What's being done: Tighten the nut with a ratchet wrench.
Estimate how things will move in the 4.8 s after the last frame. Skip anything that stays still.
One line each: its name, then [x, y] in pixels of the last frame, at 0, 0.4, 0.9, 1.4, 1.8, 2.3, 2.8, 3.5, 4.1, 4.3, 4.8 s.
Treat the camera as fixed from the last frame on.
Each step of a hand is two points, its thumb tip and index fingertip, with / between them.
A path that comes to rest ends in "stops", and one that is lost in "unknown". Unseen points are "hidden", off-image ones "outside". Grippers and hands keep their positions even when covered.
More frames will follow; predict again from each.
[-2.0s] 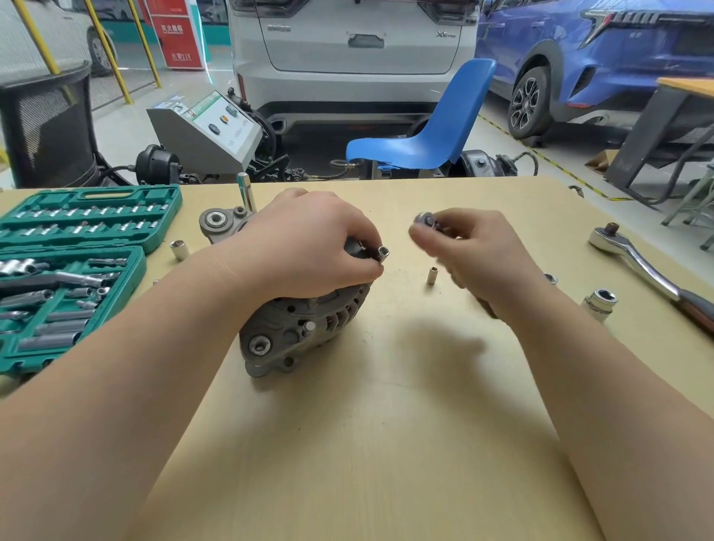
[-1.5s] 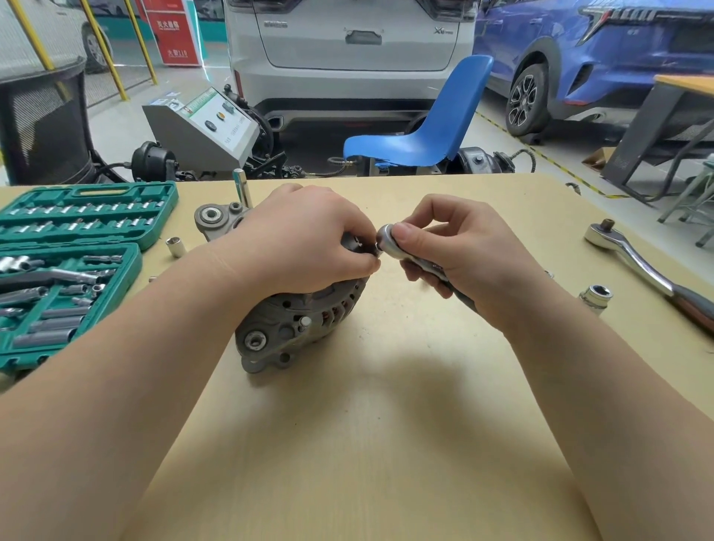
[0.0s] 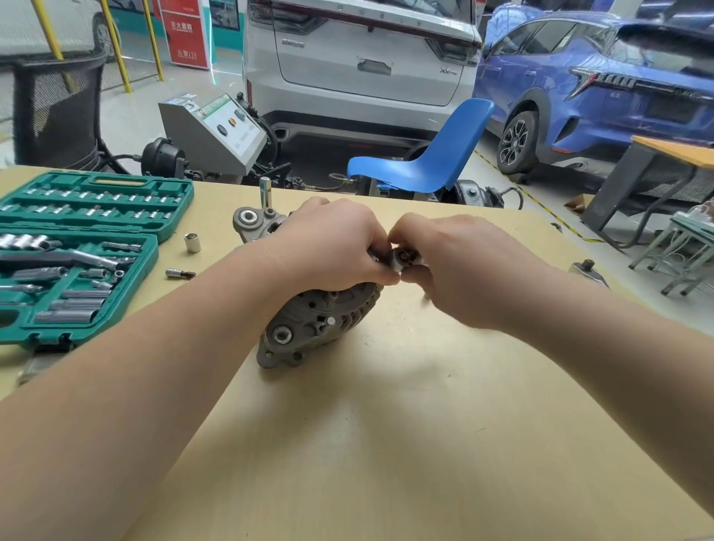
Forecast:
small ratchet wrench with dark green handle: [404, 259] [436, 316] [450, 305] [452, 289] [410, 256] [410, 256] [420, 258] [406, 255] [407, 254] [440, 312] [442, 312]
right hand: [406, 265]/[397, 244] [383, 265]/[405, 259] [386, 273]/[411, 269] [389, 269]/[408, 263] [410, 264]/[400, 255] [404, 266]/[400, 257] [402, 269]/[398, 262] [407, 268]/[394, 254] [399, 266]/[408, 258] [381, 264]/[419, 271] [383, 264]/[419, 269]

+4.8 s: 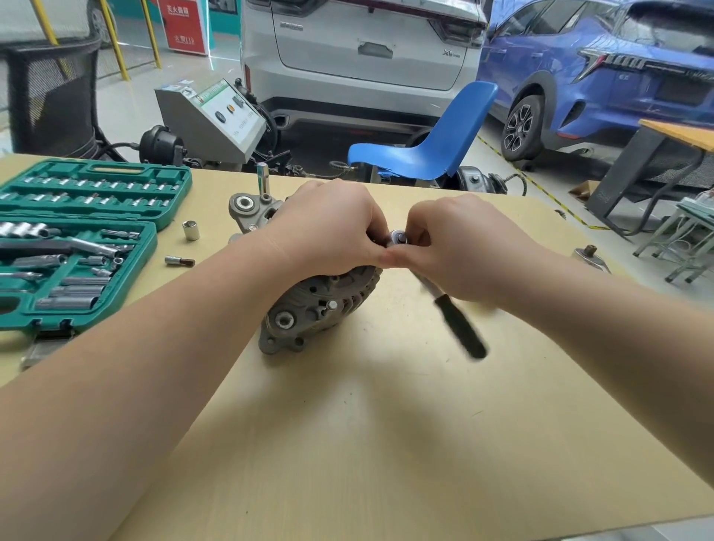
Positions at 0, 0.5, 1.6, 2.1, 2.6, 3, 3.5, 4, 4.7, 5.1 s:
small ratchet wrench with dark green handle: [440, 297] [403, 240] [402, 239] [400, 239] [444, 290] [424, 231] [404, 239] stops
left hand: [412, 246]/[389, 247] [409, 245]/[390, 247] [406, 246]/[389, 247] [409, 246]/[385, 248] [404, 241]/[391, 245] [404, 248]/[389, 242] [401, 248]/[390, 246] [399, 247]/[385, 249] [397, 252]/[386, 250] [389, 251]/[395, 253]
right hand: [381, 249]/[417, 254] [394, 249]/[410, 243] [387, 251]/[402, 250] [384, 253]/[397, 249] [390, 254]/[407, 254] [398, 256]/[399, 242] [406, 246]/[397, 239] [413, 240]/[392, 244] [403, 246]/[399, 238] [408, 247]/[408, 243]

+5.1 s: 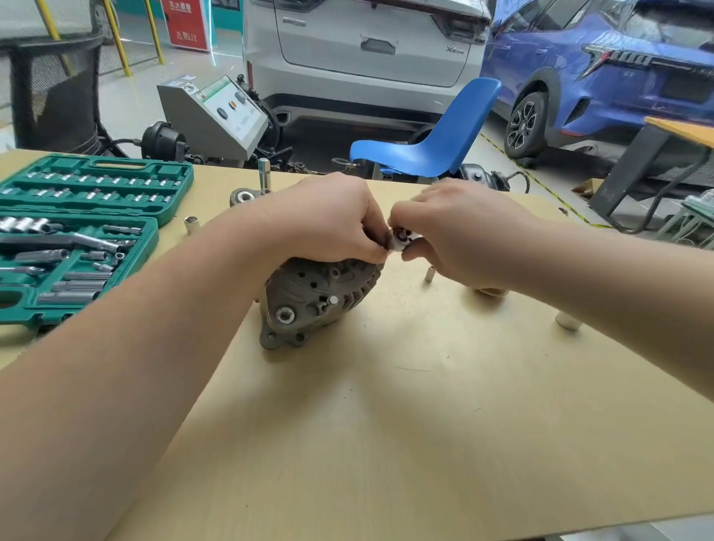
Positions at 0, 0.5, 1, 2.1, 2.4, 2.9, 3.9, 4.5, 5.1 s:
small ratchet wrench with dark green handle: [404, 236] [409, 308] [446, 281] [402, 231] [450, 264] [437, 284] [443, 283] [402, 239] [400, 232]
left hand: [390, 247]/[396, 249] [387, 251]/[403, 238] [384, 245]/[393, 237] [379, 239]/[397, 233] [377, 242]/[394, 235] stops
right hand: [410, 243]/[410, 238] [366, 262]/[404, 269] [394, 236]/[405, 234] [397, 243]/[412, 238] [393, 243]/[417, 243] [385, 239]/[421, 249] [384, 241]/[418, 248] [408, 247]/[414, 239] [399, 245]/[412, 236]

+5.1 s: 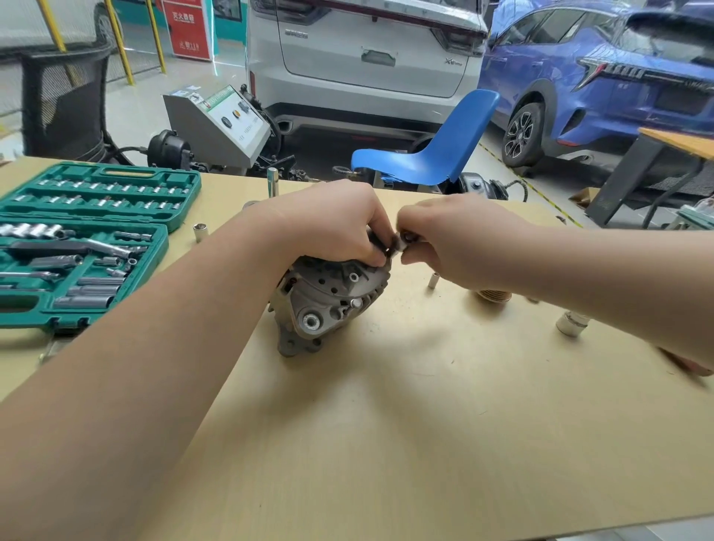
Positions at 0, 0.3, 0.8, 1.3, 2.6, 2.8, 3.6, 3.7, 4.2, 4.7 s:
small ratchet wrench with dark green handle: [406, 240] [408, 242] [437, 291] [434, 295] [452, 272] [451, 276] [416, 226] [407, 245] [404, 276] [413, 267]
small chrome socket: hidden hidden hidden hidden hidden hidden [396, 237] [386, 258] [380, 290] [392, 281]
left hand: [383, 252]/[402, 246] [383, 250]/[401, 245] [385, 250]/[398, 243] [385, 250]/[399, 243] [383, 251]/[402, 240] [384, 252]/[402, 244] [383, 230]/[388, 223] [375, 253]/[374, 237] [342, 338]/[342, 268] [377, 323]/[389, 293]
right hand: [405, 253]/[417, 244] [401, 254]/[421, 253] [385, 239]/[416, 256] [385, 244]/[416, 261] [389, 254]/[418, 248] [384, 250]/[418, 247] [402, 235]/[424, 235] [398, 260]/[412, 255] [390, 292]/[404, 280] [401, 283]/[413, 275]

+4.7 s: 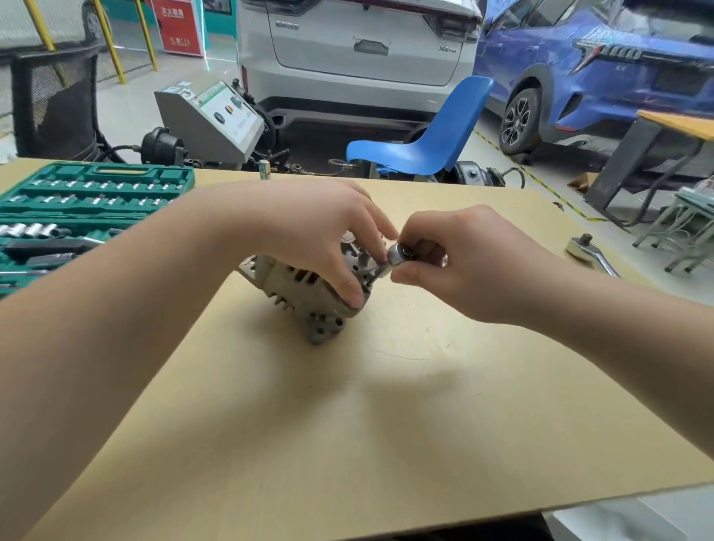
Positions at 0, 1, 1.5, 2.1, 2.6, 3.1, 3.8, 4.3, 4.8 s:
small ratchet wrench with dark green handle: [404, 253] [432, 313] [434, 313] [444, 310] [444, 308] [438, 313] [397, 253] [397, 253] [450, 303]
left hand: [370, 309]/[382, 279] [392, 267]/[390, 265] [394, 271]/[392, 264] [393, 269]/[390, 263] [392, 269]/[390, 264] [395, 274]/[392, 262] [388, 268]/[388, 265] [393, 269]/[394, 262] [392, 269]/[389, 266]
right hand: [392, 269]/[405, 260] [368, 259]/[409, 277] [370, 258]/[412, 275] [373, 262]/[415, 275] [373, 260]/[414, 272] [367, 260]/[412, 272] [393, 268]/[411, 246] [393, 268]/[409, 245] [378, 278]/[411, 265]

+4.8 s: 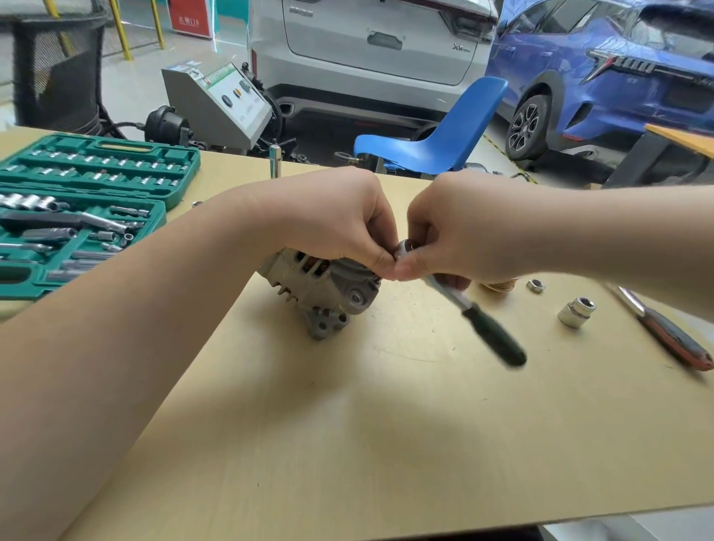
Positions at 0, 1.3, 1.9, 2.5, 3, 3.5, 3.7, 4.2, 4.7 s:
small ratchet wrench with dark green handle: [464, 305] [408, 257] [407, 259] [405, 262] [407, 264] [405, 258] [406, 255] [403, 262] [401, 263]
right hand: [390, 274]/[425, 263] [414, 256]/[411, 249] [426, 257]/[413, 258] [424, 264]/[415, 261] [426, 258]/[412, 253] [407, 269]/[424, 243] [403, 270]/[423, 253] [419, 264]/[420, 252] [425, 266]/[410, 260]

